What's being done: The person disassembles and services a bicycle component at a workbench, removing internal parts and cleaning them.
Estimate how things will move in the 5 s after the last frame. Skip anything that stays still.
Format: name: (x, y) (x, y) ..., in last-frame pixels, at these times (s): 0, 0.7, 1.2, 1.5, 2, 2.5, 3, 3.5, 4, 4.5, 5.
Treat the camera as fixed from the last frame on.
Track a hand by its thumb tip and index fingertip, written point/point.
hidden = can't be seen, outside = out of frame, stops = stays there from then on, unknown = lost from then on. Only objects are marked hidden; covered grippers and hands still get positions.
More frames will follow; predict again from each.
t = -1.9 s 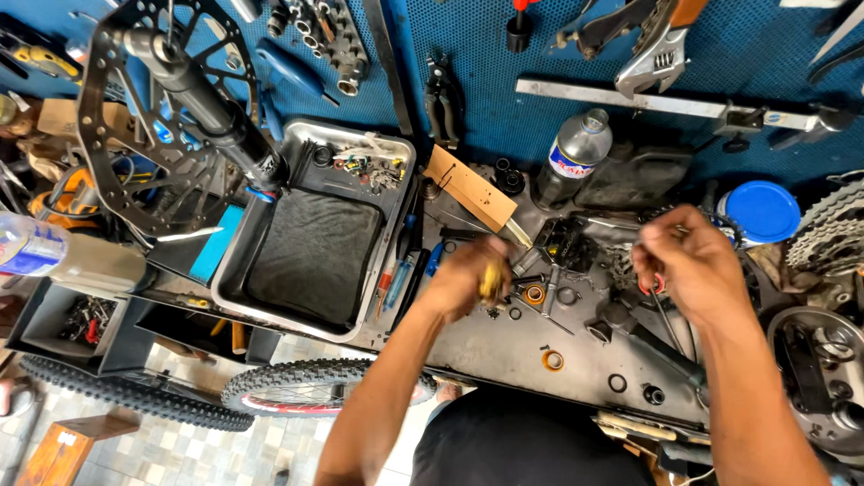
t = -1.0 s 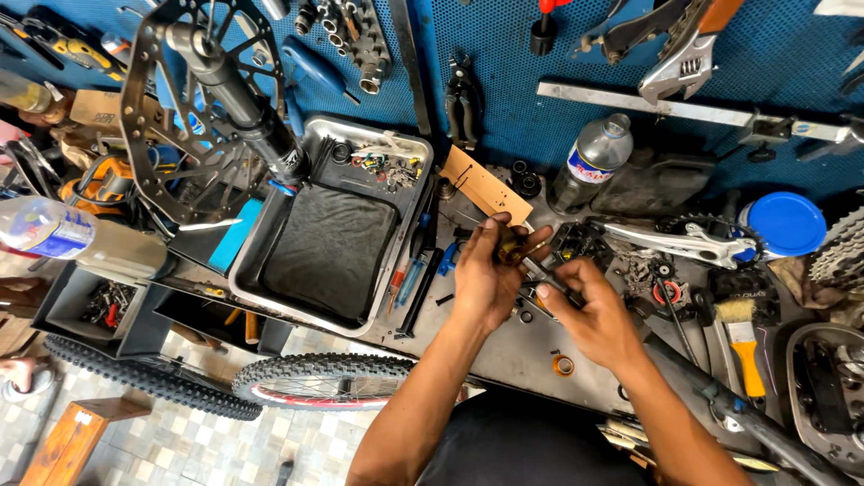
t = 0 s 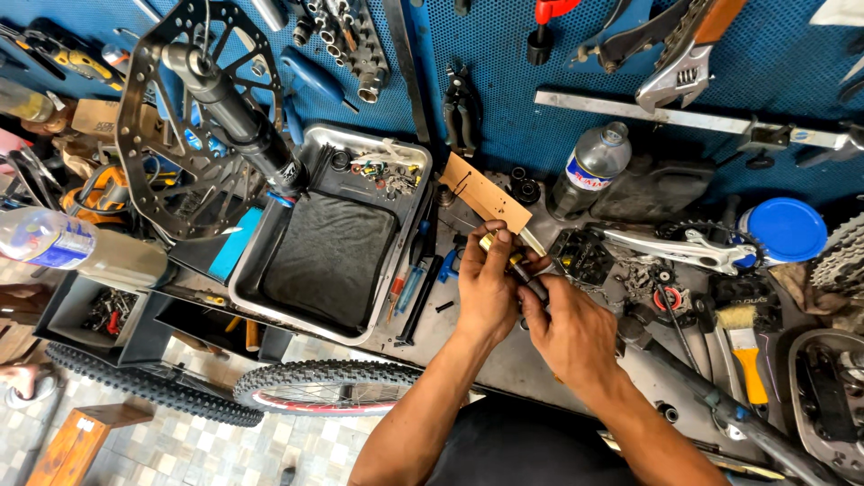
gold freehub body: (497, 247) (466, 230) (499, 244) (491, 241) (494, 245) (487, 244) (481, 241) (483, 236) (479, 233) (457, 241) (470, 246)
black and silver bearing puller: (531, 279) (534, 283) (533, 276) (523, 272) (518, 267) (524, 276) (517, 266) (517, 260) (515, 263) (505, 278) (515, 283)
left hand: (504, 233)/(505, 225) (460, 207)/(464, 199) (478, 218)/(497, 214) (483, 221)/(491, 216) (490, 226)/(494, 219) (481, 225)/(487, 219) (475, 219)/(483, 214) (479, 215)/(486, 213) (477, 214)/(480, 208) (434, 206)/(460, 224) (457, 211)/(477, 229)
right hand: (522, 292)/(540, 283) (538, 292)/(547, 292) (525, 289)/(542, 273) (523, 278)/(533, 272) (522, 277)/(531, 271) (514, 285)/(536, 264) (506, 283)/(532, 260) (511, 274)/(526, 251) (505, 283)/(527, 255) (508, 288)/(534, 293) (540, 275)/(537, 319)

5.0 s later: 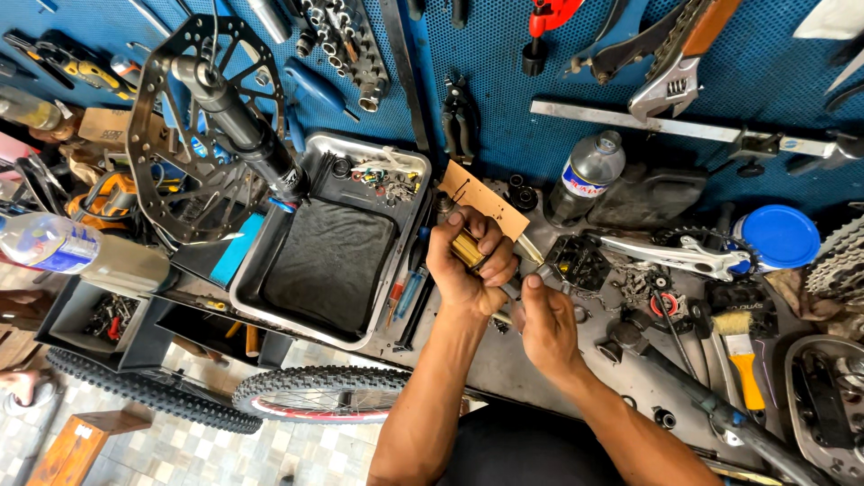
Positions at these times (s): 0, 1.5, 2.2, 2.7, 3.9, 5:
gold freehub body: (467, 248) hidden (513, 255) (419, 250) (363, 302) (444, 289)
black and silver bearing puller: (512, 286) hidden hidden (454, 288) hidden hidden
long silver socket: hidden hidden hidden hidden (351, 39) (452, 288)
left hand: (455, 214)/(474, 232) (483, 231)/(484, 246) (532, 239)/(525, 238) (445, 245)/(428, 233) (385, 280)/(381, 297) (483, 291)/(456, 278)
right hand: (536, 278)/(534, 322) (491, 287)/(502, 281) (521, 301)/(532, 278) (609, 302)/(615, 288) (373, 41)/(355, 40) (469, 295)/(471, 268)

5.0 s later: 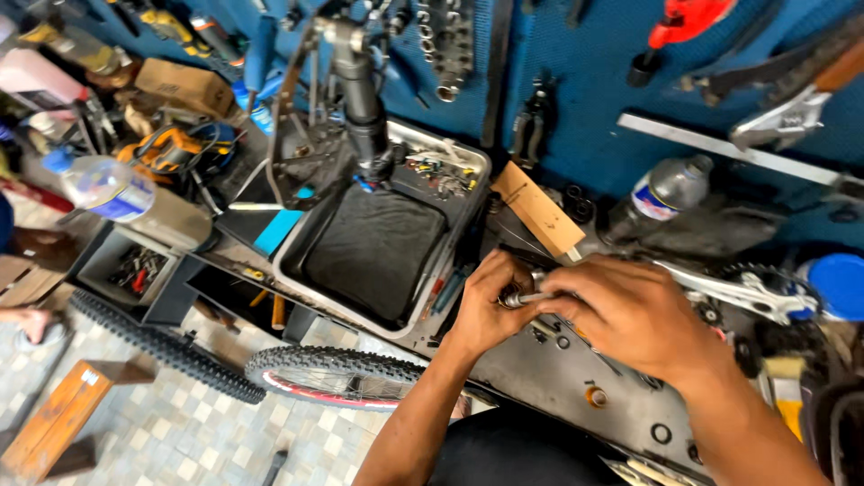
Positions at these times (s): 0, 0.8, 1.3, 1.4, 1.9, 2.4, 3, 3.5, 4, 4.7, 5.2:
hammer with black and blue handle: (825, 454) (825, 454) (769, 469) (773, 469) (746, 360) (757, 344) (811, 354) (727, 361) (745, 347) (717, 363) (741, 369)
long silver socket: (532, 297) (583, 300) (598, 299) (598, 299) (598, 308) hidden hidden hidden hidden hidden hidden
left hand: (549, 303)/(524, 286) (609, 297)/(594, 303) (628, 296)/(603, 304) (623, 297)/(600, 304) (610, 314)/(606, 307) (603, 310)/(592, 313) (618, 316)/(605, 313) (619, 323)/(619, 312) (617, 301)/(605, 305) (617, 314)/(620, 309) (606, 317)/(593, 321)
right hand: (549, 307)/(557, 280) (671, 324)/(702, 276) (690, 408)/(708, 391) (701, 415)/(717, 399) (677, 355)/(702, 337) (725, 364)/(760, 357) (720, 353)/(746, 352) (690, 381)/(718, 364) (733, 367)/(778, 363) (686, 384)/(714, 368) (697, 382)/(729, 367)

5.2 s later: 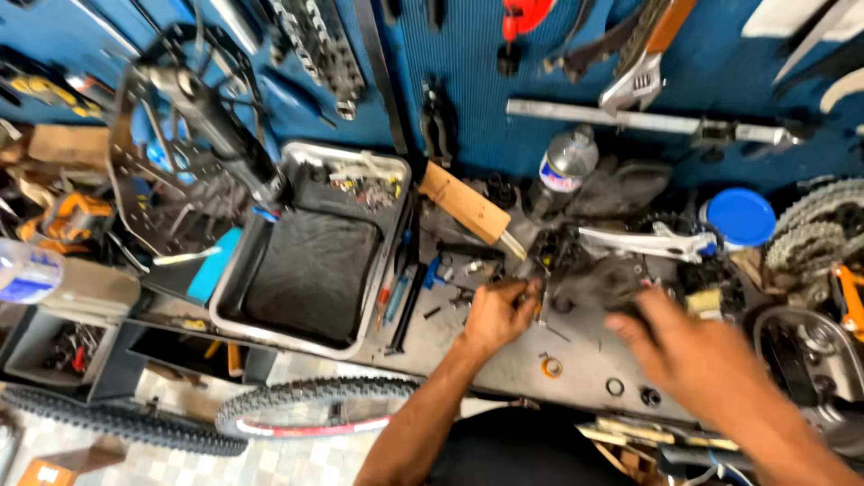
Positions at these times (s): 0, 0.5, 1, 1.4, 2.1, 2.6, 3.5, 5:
black and silver bearing puller: hidden hidden (488, 329) (488, 329) (488, 329) (488, 329) (488, 329) (524, 325)
hammer with black and blue handle: (641, 311) (690, 300) (648, 339) (642, 343) (663, 357) stops
left hand: (537, 289)/(528, 295) (533, 273)/(524, 289) (490, 264)/(488, 275) (469, 275)/(468, 287) (371, 201)/(368, 202) (299, 178)/(296, 177) (309, 170)/(302, 165) (499, 320)/(487, 308)
right hand: (616, 331)/(641, 311) (643, 300)/(667, 269) (627, 335)/(646, 318) (622, 343)/(643, 331) (541, 323)/(547, 299) (589, 392)/(598, 379) (502, 337)/(497, 316) (530, 339)/(535, 324)

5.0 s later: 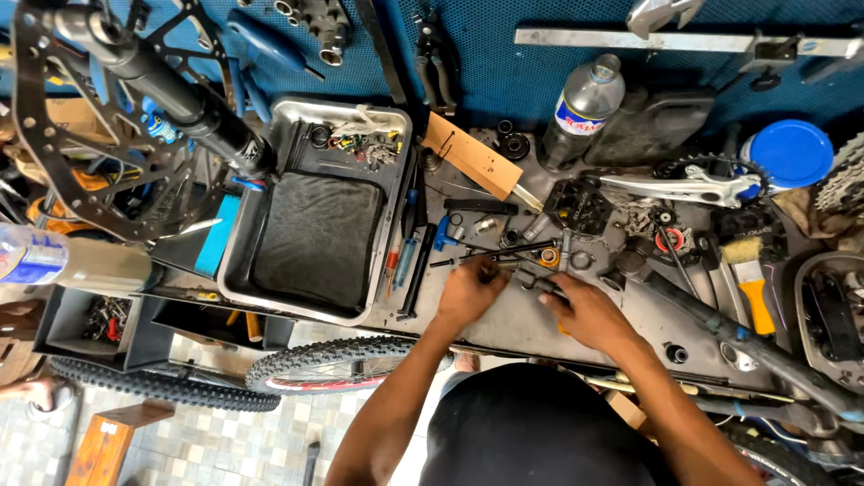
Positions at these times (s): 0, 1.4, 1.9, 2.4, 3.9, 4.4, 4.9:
gold freehub body: hidden (486, 255) (485, 257) (439, 259) (476, 259) (471, 255) (466, 252)
black and silver bearing puller: (537, 282) (524, 271) (526, 274) (506, 249) (614, 296) (634, 315) hidden
left hand: (510, 278)/(497, 266) (468, 236)/(482, 239) (465, 239)/(485, 223) (455, 252)/(451, 234) (488, 270)/(480, 251) (475, 277)/(476, 251) (498, 283)/(495, 258)
right hand: (543, 297)/(549, 281) (509, 281)/(527, 262) (507, 278)/(509, 259) (508, 256)/(508, 241) (610, 243)/(600, 241) (624, 264)/(617, 259) (522, 292)/(533, 274)

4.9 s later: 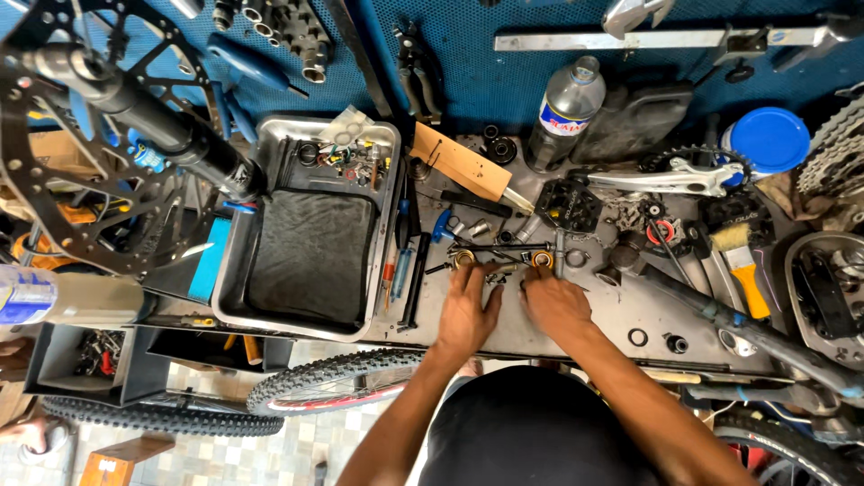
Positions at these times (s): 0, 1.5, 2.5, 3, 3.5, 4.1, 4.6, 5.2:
black and silver bearing puller: hidden (568, 284) (562, 282) (558, 269) (549, 282) (502, 267) (482, 266) (489, 278)
left hand: (498, 288)/(494, 263) (563, 298)/(546, 300) (566, 310)/(545, 297) (537, 277)/(535, 303) (532, 286)/(529, 311) (498, 282)/(490, 290) (476, 283)/(461, 279) (488, 288)/(470, 271)
right hand: (522, 295)/(531, 277) (578, 284)/(576, 277) (556, 280)/(564, 299) (560, 276)/(557, 287) (560, 281)/(551, 278) (805, 262)/(811, 265) outside outside

